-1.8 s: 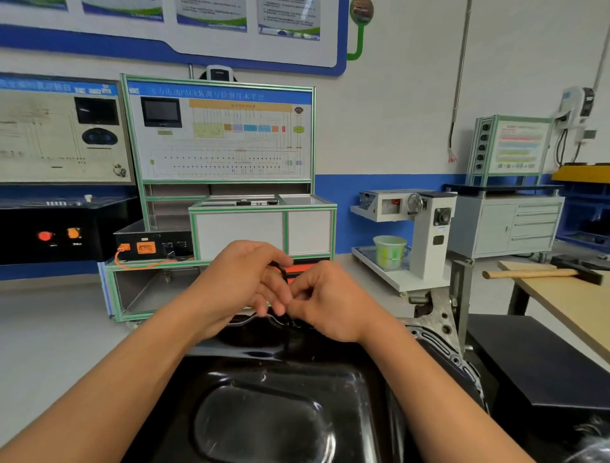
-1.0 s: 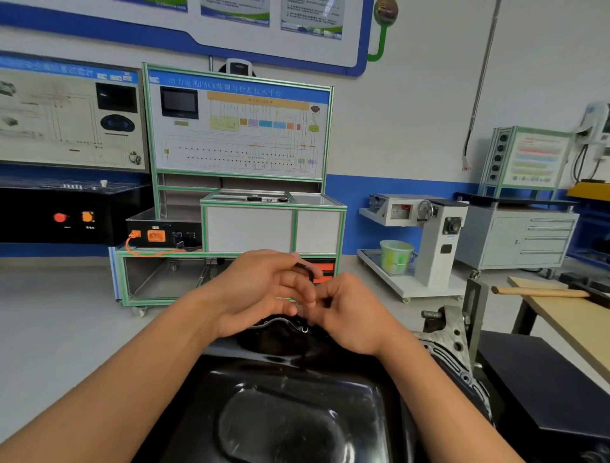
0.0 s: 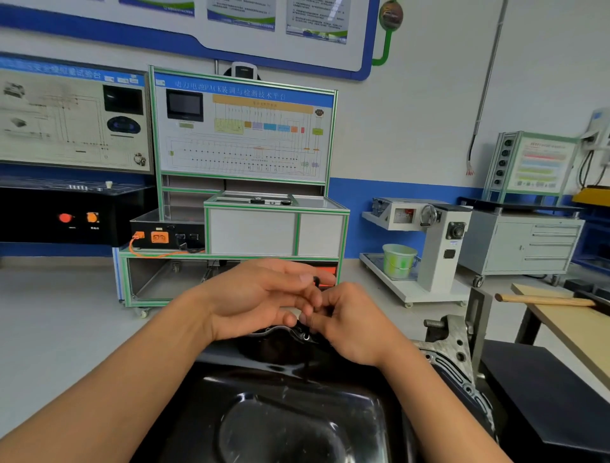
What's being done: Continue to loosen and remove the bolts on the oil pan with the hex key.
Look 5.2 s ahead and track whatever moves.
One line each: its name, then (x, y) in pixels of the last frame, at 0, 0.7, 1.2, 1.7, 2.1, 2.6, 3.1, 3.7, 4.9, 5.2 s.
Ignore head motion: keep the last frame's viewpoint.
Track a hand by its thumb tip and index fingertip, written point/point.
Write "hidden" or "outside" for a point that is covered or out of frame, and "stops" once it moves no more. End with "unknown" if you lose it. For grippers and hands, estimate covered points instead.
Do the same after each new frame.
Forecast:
black L-shaped hex key: (314, 294) (312, 295) (299, 302) (300, 296) (301, 292) (316, 301) (308, 288) (318, 288) (304, 295) (316, 287)
left hand: (317, 286)/(334, 288) (311, 276)/(335, 288) (313, 256)/(308, 291) (319, 287)/(333, 288) (303, 255)/(308, 283) (322, 296)/(330, 288) (314, 266)/(318, 290) (312, 279)/(340, 293) (325, 265)/(313, 294) (313, 269)/(330, 294)
right hand: (300, 313)/(320, 330) (299, 314)/(313, 332) (296, 319)/(308, 329) (303, 314)/(315, 328) (297, 318)/(309, 333) (302, 313)/(318, 330) (301, 319)/(307, 332) (308, 318)/(316, 331) (303, 322)/(310, 340) (298, 311)/(317, 333)

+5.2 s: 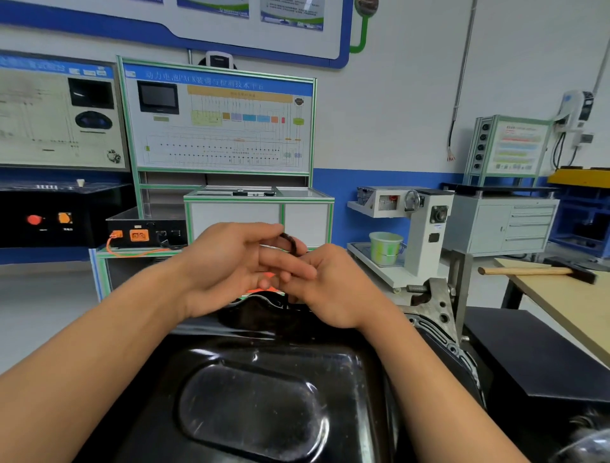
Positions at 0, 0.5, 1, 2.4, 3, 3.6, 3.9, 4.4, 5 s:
black L-shaped hex key: (291, 251) (291, 255) hidden (276, 251) (279, 249) (282, 248) (295, 253) (280, 249) (297, 252)
left hand: (284, 229)/(304, 256) (286, 250)/(311, 256) (320, 265)/(289, 264) (281, 224)/(289, 257) (312, 233)/(290, 257) (270, 226)/(293, 251) (297, 248)/(306, 249) (276, 222)/(274, 245) (291, 230)/(315, 248)
right hand: (273, 279)/(294, 301) (279, 281)/(296, 299) (278, 286)/(283, 297) (270, 283)/(283, 300) (279, 284)/(286, 296) (277, 278)/(296, 295) (285, 279)/(301, 293) (272, 280)/(284, 296) (286, 278)/(304, 292)

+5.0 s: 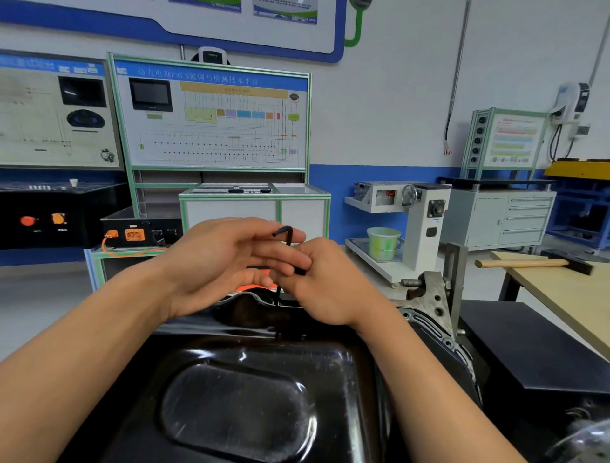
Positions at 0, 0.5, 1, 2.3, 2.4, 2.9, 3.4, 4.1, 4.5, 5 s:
black L-shaped hex key: (287, 247) (263, 251) (280, 262) (257, 247) (258, 245) (276, 291) (257, 240) (276, 290) (251, 240) (250, 240)
left hand: (279, 224)/(305, 243) (276, 212)/(271, 250) (293, 245)/(300, 249) (266, 213)/(265, 245) (252, 214)/(266, 245) (293, 242)/(300, 247) (267, 213)/(264, 251) (288, 229)/(298, 243) (266, 211)/(254, 251) (243, 215)/(269, 252)
right hand: (278, 275)/(295, 289) (255, 283)/(267, 294) (273, 277)/(292, 294) (254, 283)/(259, 288) (258, 282)/(260, 290) (269, 276)/(293, 294) (259, 276)/(260, 287) (273, 277)/(292, 295) (255, 280)/(260, 292) (261, 278)/(266, 296)

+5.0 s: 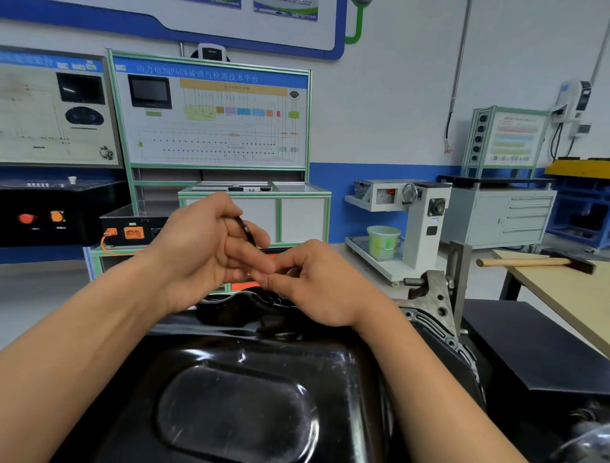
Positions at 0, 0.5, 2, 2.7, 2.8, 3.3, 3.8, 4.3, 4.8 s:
black L-shaped hex key: (250, 238) (276, 239) outside outside outside (412, 167) (186, 265) (229, 262) (218, 276)
silver socket-head bolt: (276, 302) hidden outside hidden hidden hidden hidden hidden hidden
left hand: (243, 213)/(269, 251) (271, 227)/(297, 239) outside outside outside (442, 55)/(462, 138) (177, 207)/(201, 224) (217, 234)/(238, 234) (221, 238)/(230, 244)
right hand: (261, 277)/(266, 295) (269, 282)/(272, 294) outside outside outside (399, 200)/(412, 223) (197, 263)/(196, 274) (238, 275)/(237, 283) (229, 274)/(230, 286)

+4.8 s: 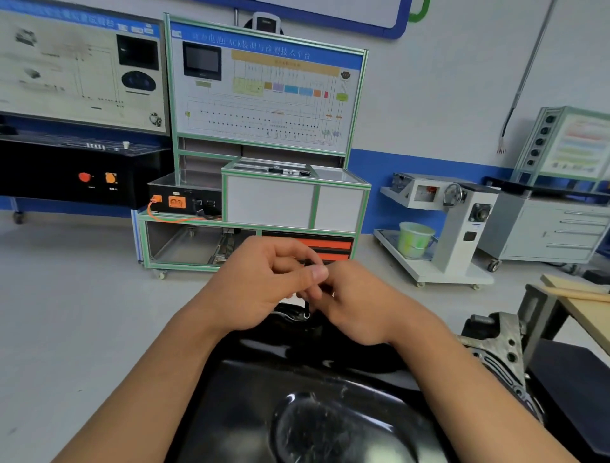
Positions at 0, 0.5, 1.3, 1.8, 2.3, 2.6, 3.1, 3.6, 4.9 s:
black L-shaped hex key: (307, 299) (315, 280) (314, 276) (323, 271) (313, 275) (324, 272) (308, 273) (312, 302) (319, 269)
left hand: (323, 270)/(323, 272) (306, 254)/(331, 281) (312, 242)/(324, 276) (320, 252)/(340, 260) (313, 245)/(314, 272) (326, 257)/(341, 263) (307, 243)/(315, 274) (348, 262)/(327, 270) (305, 245)/(331, 267)
right hand: (311, 293)/(313, 306) (299, 300)/(315, 310) (302, 301)/(312, 312) (313, 296)/(328, 308) (303, 302)/(315, 314) (309, 291)/(321, 306) (300, 302)/(310, 315) (311, 296)/(316, 307) (301, 292)/(309, 304)

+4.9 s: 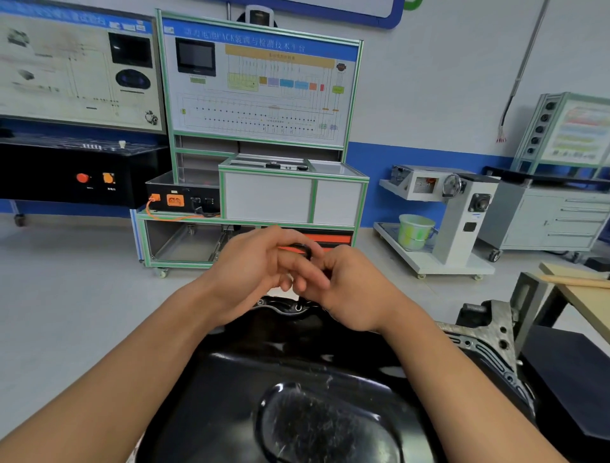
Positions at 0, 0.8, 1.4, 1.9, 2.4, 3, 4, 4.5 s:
black L-shaped hex key: (307, 262) (301, 262) (306, 262) (311, 262) (308, 272) (305, 284) (307, 281) (297, 275)
left hand: (292, 238)/(319, 260) (293, 238)/(310, 263) (325, 250)/(326, 259) (302, 238)/(320, 266) (332, 243)/(311, 265) (315, 251)/(330, 255) (312, 263)/(329, 255) (316, 226)/(302, 266)
right hand: (291, 285)/(298, 297) (290, 290)/(305, 304) (301, 286)/(312, 299) (291, 290)/(307, 300) (291, 290)/(298, 300) (291, 276)/(308, 293) (291, 276)/(317, 297) (283, 287)/(296, 299)

